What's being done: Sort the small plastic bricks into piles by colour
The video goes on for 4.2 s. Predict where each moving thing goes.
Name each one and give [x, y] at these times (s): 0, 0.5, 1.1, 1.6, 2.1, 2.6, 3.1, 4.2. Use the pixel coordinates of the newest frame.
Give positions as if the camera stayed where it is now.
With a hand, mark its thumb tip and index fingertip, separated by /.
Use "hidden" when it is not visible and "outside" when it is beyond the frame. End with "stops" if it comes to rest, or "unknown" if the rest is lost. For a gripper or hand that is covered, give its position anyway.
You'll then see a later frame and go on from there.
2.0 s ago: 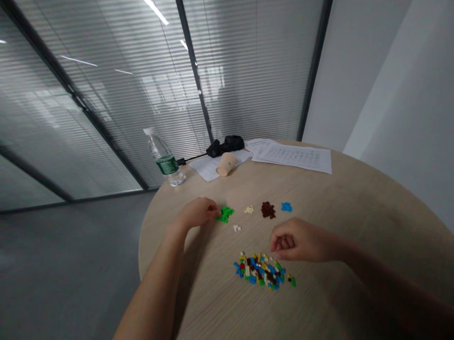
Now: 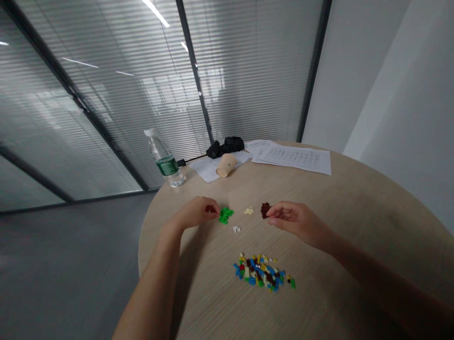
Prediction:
small yellow brick: hidden hidden hidden hidden [263, 260] [260, 242] [255, 215] [254, 229]
left hand: [215, 216]/[218, 218] [215, 215]/[219, 216] [224, 201]/[222, 204] [247, 219]/[248, 221] [247, 220]/[248, 222] [259, 244]/[256, 243] [248, 218]/[250, 220] [249, 225]/[252, 226]
right hand: [269, 223]/[268, 219] [268, 226]/[267, 223] [268, 250]/[266, 253] [266, 259]/[259, 260] [270, 260]/[266, 260] [269, 245]/[265, 247] [270, 225]/[265, 227] [269, 229]/[263, 230]

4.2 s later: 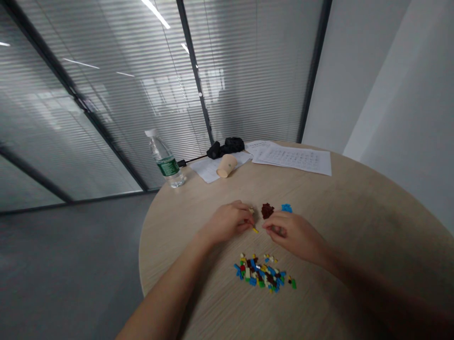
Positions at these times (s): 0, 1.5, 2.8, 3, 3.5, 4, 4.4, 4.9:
small yellow brick: hidden [255, 256] [254, 229] [255, 230] hidden hidden hidden hidden
small yellow brick: hidden hidden hidden [266, 256] [264, 230] [262, 226] [258, 227] [256, 232]
left hand: [250, 225]/[253, 227] [244, 226]/[247, 230] [249, 227]/[250, 230] [250, 228]/[251, 231] [265, 233]/[263, 230] [264, 228]/[262, 227] [256, 224]/[257, 228] [255, 232]/[255, 234]
right hand: [270, 230]/[264, 231] [257, 253]/[255, 257] [269, 253]/[264, 258] [269, 254]/[267, 258] [263, 234]/[265, 239] [261, 226]/[266, 234] [265, 226]/[261, 227] [268, 223]/[261, 220]

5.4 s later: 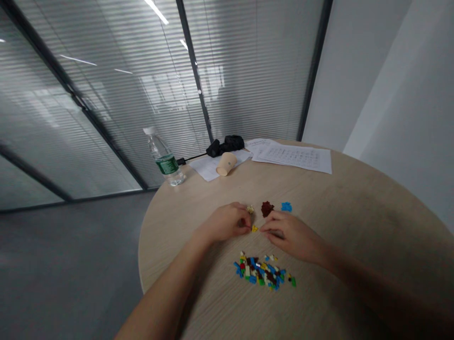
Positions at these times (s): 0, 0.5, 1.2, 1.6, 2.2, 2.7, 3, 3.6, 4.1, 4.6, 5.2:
small cream brick: hidden hidden hidden [259, 257] [266, 217] [256, 206] [249, 206] [250, 208] hidden hidden hidden
small cream brick: hidden hidden hidden hidden [272, 257] [272, 257] [272, 257] [272, 257] [271, 259] [268, 254] [268, 247]
left hand: [247, 229]/[249, 230] [247, 227]/[249, 230] [244, 222]/[245, 224] [247, 224]/[248, 227] [267, 220]/[265, 218] [254, 205]/[256, 207] [247, 206]/[247, 207] [246, 208]/[246, 209] [246, 208]/[257, 208] [249, 209]/[258, 206] [268, 246]/[262, 239]
right hand: [268, 234]/[261, 238] [266, 252]/[266, 254] [267, 258]/[270, 258] [263, 258]/[264, 262] [265, 217]/[267, 225] [272, 208]/[259, 209] [276, 206]/[266, 204] [273, 246]/[268, 249] [275, 255]/[271, 260] [272, 247]/[274, 254] [273, 241]/[273, 245]

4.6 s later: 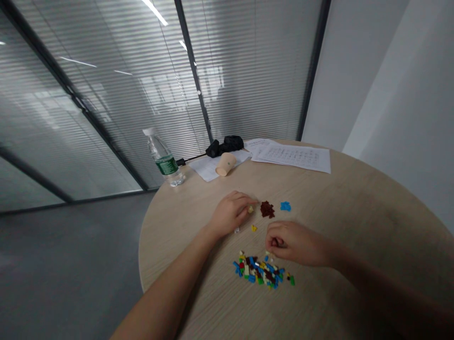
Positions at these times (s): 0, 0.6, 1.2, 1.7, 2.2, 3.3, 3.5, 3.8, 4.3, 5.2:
small cream brick: [267, 253] [268, 247] [256, 223] [249, 208] hidden hidden hidden hidden hidden hidden
small yellow brick: hidden [273, 253] [273, 253] [273, 253] [271, 255] [257, 228] [257, 228] [257, 228] [257, 228] hidden
small cream brick: [241, 252] [241, 252] [241, 252] [241, 252] [241, 252] [241, 252] [241, 252] [243, 253] [244, 244] [246, 209]
left hand: [249, 209]/[257, 206] [267, 246]/[262, 238] [258, 224]/[259, 225] [246, 209]/[245, 210] [245, 207]/[245, 208] [246, 234]/[250, 236] [241, 248]/[247, 251] [238, 253]/[246, 257] [240, 243]/[245, 246] [243, 206]/[244, 207]
right hand: [272, 247]/[273, 253] [273, 240]/[273, 245] [276, 224]/[277, 229] [277, 226]/[277, 231] [275, 253]/[270, 258] [262, 229]/[259, 230] [265, 227]/[262, 231] [264, 231]/[263, 236] [265, 227]/[262, 231] [272, 218]/[268, 223]

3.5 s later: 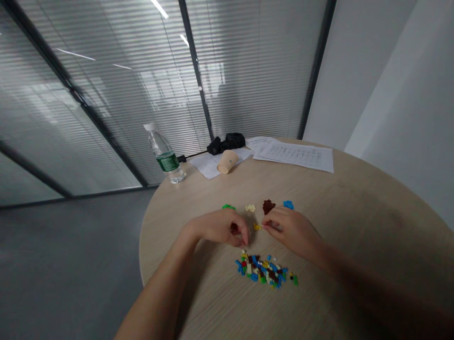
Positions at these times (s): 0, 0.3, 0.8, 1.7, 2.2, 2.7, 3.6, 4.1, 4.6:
small cream brick: [244, 251] [245, 252] [246, 242] [247, 207] [248, 207] [248, 207] hidden hidden hidden
small blue brick: [270, 257] [270, 257] [270, 257] [270, 257] [270, 257] [267, 258] [289, 200] [288, 201] hidden
left hand: [242, 247]/[248, 250] [239, 251]/[248, 255] [241, 241]/[246, 244] [244, 204]/[245, 205] [242, 202]/[243, 203] [242, 201]/[243, 203] [246, 206]/[248, 208] [251, 228]/[256, 230] [258, 269]/[266, 269]
right hand: [266, 226]/[264, 229] [265, 229]/[264, 234] [267, 225]/[264, 230] [274, 217]/[270, 222] [272, 230]/[269, 233] [268, 257]/[269, 264] [295, 201]/[291, 202] [291, 201]/[288, 202] [277, 214]/[274, 217]

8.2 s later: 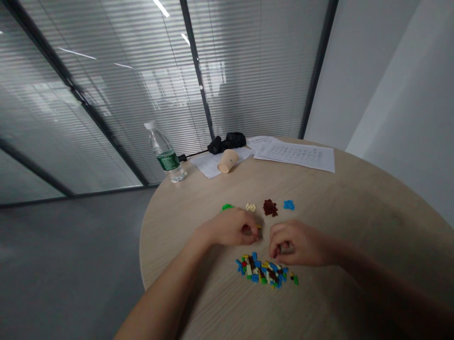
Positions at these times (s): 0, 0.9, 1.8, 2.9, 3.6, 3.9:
small brown brick: [273, 258] [269, 205] hidden hidden hidden hidden
small white brick: [276, 257] [276, 257] [276, 257] [240, 228] stops
left hand: [253, 240]/[256, 243] [245, 223]/[247, 227] [239, 223]/[242, 226] [237, 226]/[238, 226] [240, 221]/[244, 225] [242, 226]/[246, 232]
right hand: [278, 259]/[272, 264] [271, 206]/[267, 205] [278, 256]/[278, 259] [268, 221]/[265, 213] stops

